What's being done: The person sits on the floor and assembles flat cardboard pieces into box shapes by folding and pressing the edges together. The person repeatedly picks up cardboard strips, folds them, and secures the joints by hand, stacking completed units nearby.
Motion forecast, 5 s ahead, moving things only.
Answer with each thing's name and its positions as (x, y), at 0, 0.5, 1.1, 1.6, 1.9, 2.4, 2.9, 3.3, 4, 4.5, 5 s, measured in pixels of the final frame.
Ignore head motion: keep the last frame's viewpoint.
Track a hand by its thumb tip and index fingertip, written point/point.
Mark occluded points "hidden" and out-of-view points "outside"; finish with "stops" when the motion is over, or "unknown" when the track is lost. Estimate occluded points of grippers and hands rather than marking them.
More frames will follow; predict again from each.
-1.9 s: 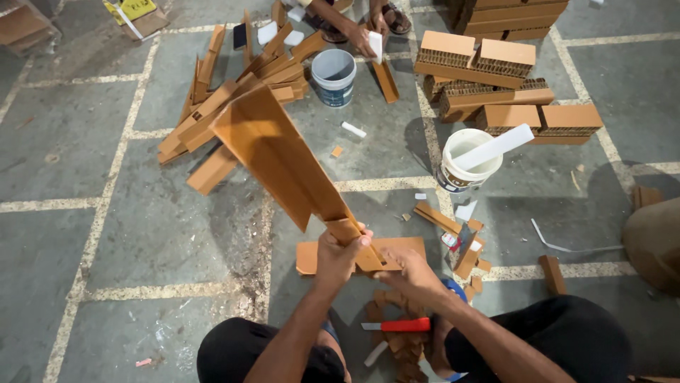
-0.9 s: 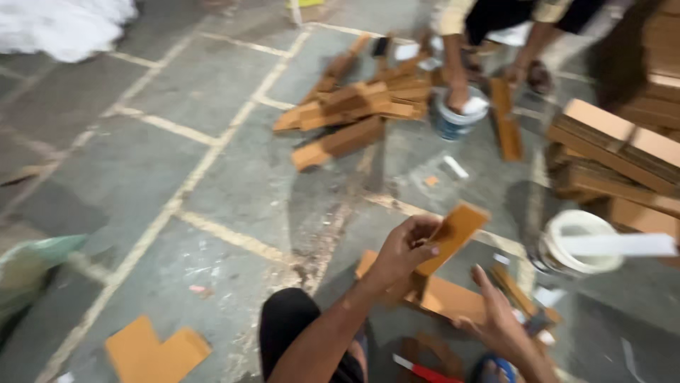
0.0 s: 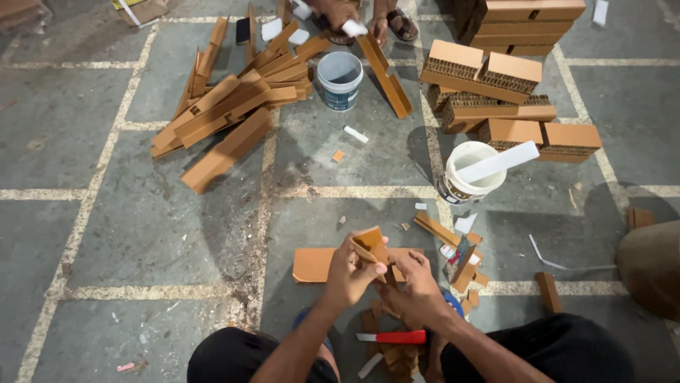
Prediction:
notched cardboard angle strip: (378, 263) (378, 265) (413, 248) (334, 213) (329, 211) (299, 190) (382, 229) (396, 237) (376, 213) (383, 219) (382, 219)
left hand: (381, 264)/(376, 237) (385, 252)/(378, 246) (409, 297)/(409, 271) (371, 249)/(368, 235) (368, 243)/(365, 238) (340, 227)/(333, 213) (384, 269)/(378, 252) (388, 276)/(381, 254) (371, 246)/(362, 225) (380, 261)/(392, 235) (325, 252)/(325, 225)
right hand: (378, 288)/(378, 258) (381, 284)/(386, 267) (432, 250)/(435, 208) (382, 287)/(380, 272) (381, 285)/(378, 271) (453, 244)/(399, 229) (421, 261)/(442, 207) (398, 276)/(408, 226) (412, 259)/(423, 230) (412, 277)/(383, 263) (404, 262)/(403, 239)

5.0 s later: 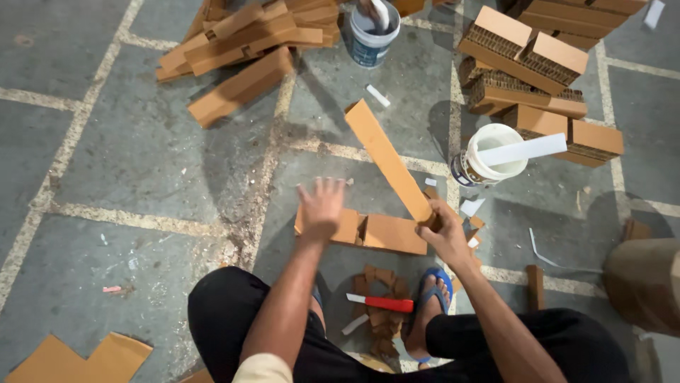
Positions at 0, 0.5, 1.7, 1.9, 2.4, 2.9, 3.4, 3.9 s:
notched cardboard angle strip: (404, 183) (381, 201) (371, 224) (373, 229) (377, 229) (374, 235) (377, 233) (379, 232)
honeycomb cardboard block: (362, 230) (370, 225) (368, 240) (370, 244) (374, 245) (370, 251) (373, 249) (376, 250)
left hand: (338, 206)/(342, 179) (325, 232)/(306, 194) (347, 249)/(360, 214) (347, 249)/(359, 222) (355, 231)/(344, 209) (307, 219)/(305, 217) (316, 219)/(298, 209) (361, 263)/(377, 224)
right hand: (418, 230)/(421, 207) (405, 221)/(406, 200) (391, 252)/(392, 217) (392, 259)/(393, 222) (410, 240)/(421, 224) (442, 229)/(440, 230) (441, 228)/(457, 225) (393, 257)/(396, 222)

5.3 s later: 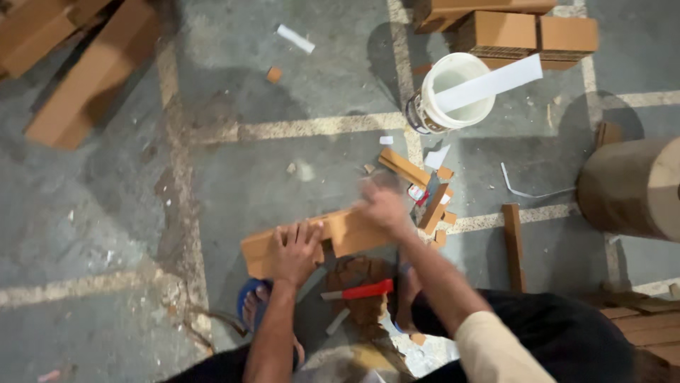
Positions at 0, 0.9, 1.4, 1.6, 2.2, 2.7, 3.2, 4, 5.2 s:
notched cardboard angle strip: (322, 227) (328, 229) (327, 238) (323, 234) (323, 233) (315, 240) (320, 237) (327, 246) (330, 233)
honeycomb cardboard block: (324, 243) (332, 244) (330, 252) (328, 250) (327, 248) (319, 256) (323, 253) (325, 232) (328, 221)
left hand: (315, 261)/(320, 228) (326, 264)/(320, 226) (338, 213)/(311, 191) (294, 226)/(264, 206) (347, 217)/(321, 195) (225, 233)/(227, 241) (210, 239)/(224, 241) (247, 246)/(246, 238) (332, 208)/(316, 201)
right hand: (358, 204)/(369, 196) (360, 259)/(343, 220) (358, 253)/(340, 237) (357, 257)/(337, 236) (355, 256)/(339, 238) (351, 262)/(331, 236) (349, 264)/(338, 254) (405, 205)/(401, 203) (336, 206)/(339, 199)

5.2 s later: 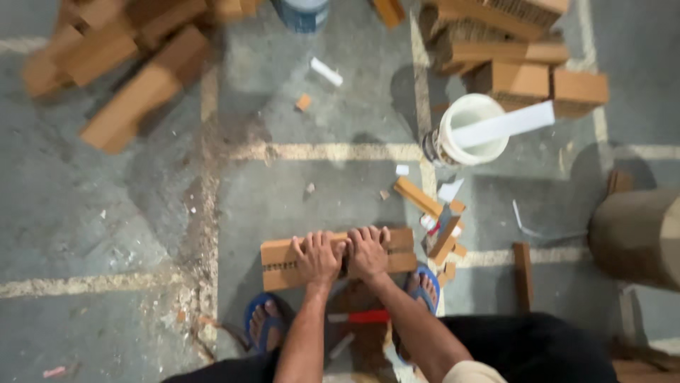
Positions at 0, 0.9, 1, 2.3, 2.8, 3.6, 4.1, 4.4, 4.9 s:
notched cardboard angle strip: (340, 270) (335, 290) (339, 310) (342, 329) (343, 313) (338, 307) (318, 300) (325, 279) (337, 296)
honeycomb cardboard block: (339, 257) (335, 275) (339, 293) (339, 309) (342, 295) (339, 318) (320, 312) (327, 293) (338, 308)
left hand: (344, 245)/(330, 238) (292, 260)/(283, 257) (293, 257)/(283, 259) (294, 272)/(278, 262) (277, 256)/(276, 262) (259, 276)/(259, 276) (318, 300)/(314, 253) (318, 282)/(321, 253) (318, 286)/(321, 247)
right hand: (348, 244)/(351, 237) (384, 245)/(388, 244) (386, 245)/(389, 246) (366, 267)/(377, 248) (373, 242)/(378, 246) (409, 242)/(408, 253) (346, 303)/(346, 257) (359, 280)/(348, 253) (346, 302)/(351, 264)

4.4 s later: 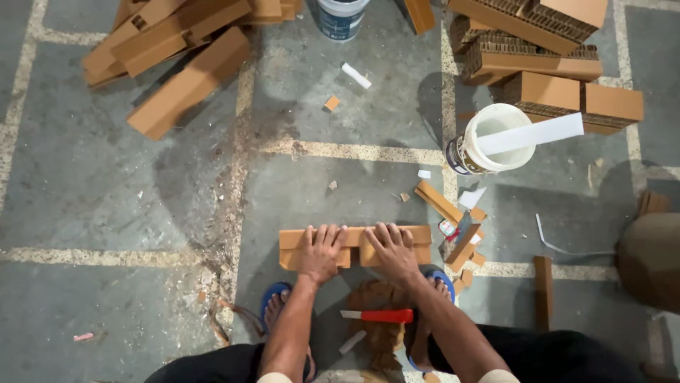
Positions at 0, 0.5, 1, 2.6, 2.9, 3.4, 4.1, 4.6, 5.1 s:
notched cardboard angle strip: (355, 236) (358, 238) (365, 294) stops
honeycomb cardboard block: (355, 251) (356, 252) (363, 301) stops
left hand: (336, 254)/(342, 226) (336, 258)/(343, 220) (387, 234)/(384, 199) (469, 341)/(466, 260) (442, 298)/(433, 223) (455, 323)/(450, 250) (366, 232)/(400, 200) (427, 283)/(434, 235) (391, 219)/(398, 208)
right hand: (376, 257)/(369, 228) (362, 276)/(371, 241) (416, 283)/(379, 257) (523, 219)/(467, 168) (446, 285)/(396, 235) (460, 248)/(437, 209) (390, 330)/(375, 265) (434, 251)/(410, 214) (404, 249)/(401, 237)

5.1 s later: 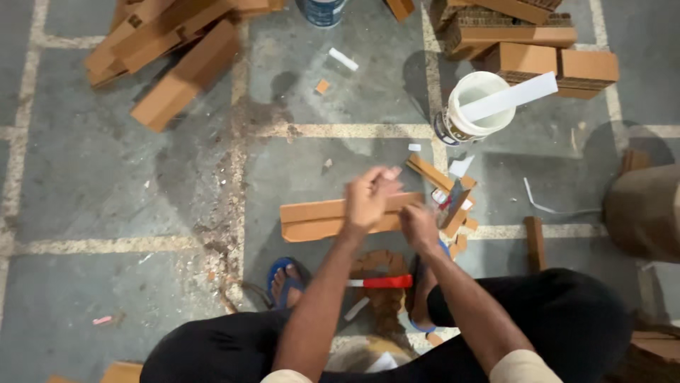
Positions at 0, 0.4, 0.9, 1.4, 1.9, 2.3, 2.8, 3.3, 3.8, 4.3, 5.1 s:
notched cardboard angle strip: (340, 210) (356, 190) (355, 177) (354, 197) (354, 182) (352, 187) (359, 185) (344, 187) (339, 195) (338, 212) (339, 214)
honeycomb cardboard block: (343, 223) (355, 208) (355, 196) (354, 214) (354, 201) (353, 206) (358, 203) (346, 205) (340, 211) (338, 225) (340, 228)
left hand: (381, 181)/(387, 174) (348, 247)/(347, 201) (338, 241)/(347, 202) (336, 242)/(345, 205) (338, 234)/(343, 207) (342, 245)/(350, 207) (360, 202)/(344, 202) (356, 196)/(340, 200) (290, 194)/(288, 200) (340, 201)/(321, 211) (340, 240)/(341, 205)
right hand: (396, 219)/(393, 208) (371, 234)/(370, 201) (370, 227)/(369, 200) (415, 219)/(432, 200) (343, 204)/(349, 191) (374, 221)/(380, 191) (367, 237)/(358, 209) (366, 234)/(359, 210) (363, 235)/(353, 206) (353, 215)/(345, 200) (354, 218)/(348, 201)

